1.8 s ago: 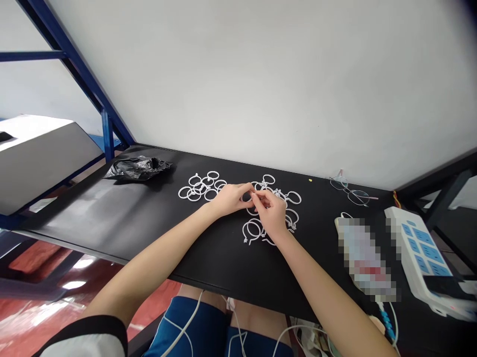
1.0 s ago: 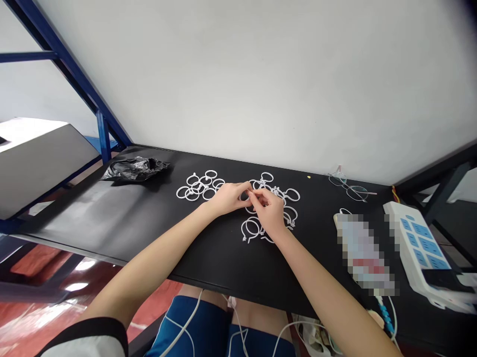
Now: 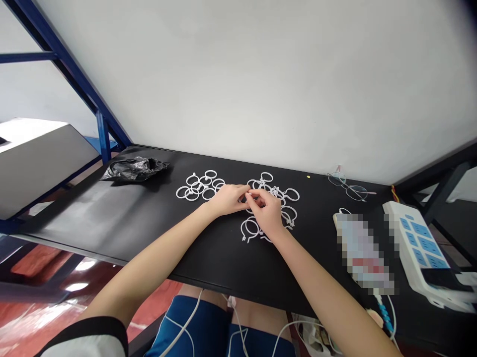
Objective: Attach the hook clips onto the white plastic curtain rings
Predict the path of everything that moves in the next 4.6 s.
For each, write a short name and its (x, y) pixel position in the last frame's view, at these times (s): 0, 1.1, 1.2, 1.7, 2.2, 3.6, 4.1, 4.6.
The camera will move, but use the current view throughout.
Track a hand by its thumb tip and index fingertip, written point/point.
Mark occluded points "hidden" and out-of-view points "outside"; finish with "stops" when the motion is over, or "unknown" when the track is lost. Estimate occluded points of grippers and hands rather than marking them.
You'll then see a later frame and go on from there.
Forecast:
white plastic curtain ring: (244, 197) (245, 197) (245, 197) (245, 197) (245, 197) (243, 195) (238, 188) hidden
left hand: (252, 201)/(245, 199) (251, 202)/(247, 200) (252, 202)/(246, 200) (250, 201)/(247, 197) (247, 201)/(249, 197) (252, 195)/(245, 196) (245, 187)/(238, 188) (237, 185)/(234, 186)

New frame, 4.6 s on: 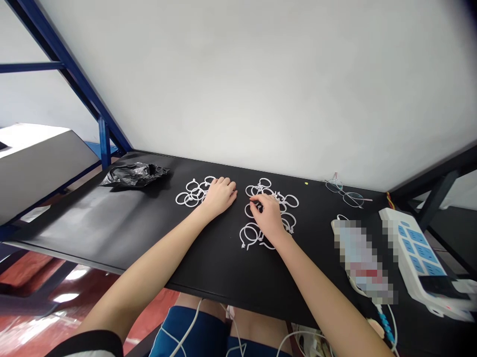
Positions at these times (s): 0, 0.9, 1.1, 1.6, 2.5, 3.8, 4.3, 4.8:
white plastic curtain ring: (251, 210) (250, 212) (254, 203) (253, 202) (247, 201) (245, 204) stops
left hand: (237, 191)/(233, 192) (246, 197)/(244, 200) (248, 200)/(249, 202) (249, 200)/(246, 203) (242, 198)/(244, 200) (239, 200)/(243, 203) stops
right hand: (254, 203)/(249, 203) (254, 207)/(248, 207) (258, 202)/(251, 203) (253, 200)/(250, 200) (245, 206)/(244, 201) stops

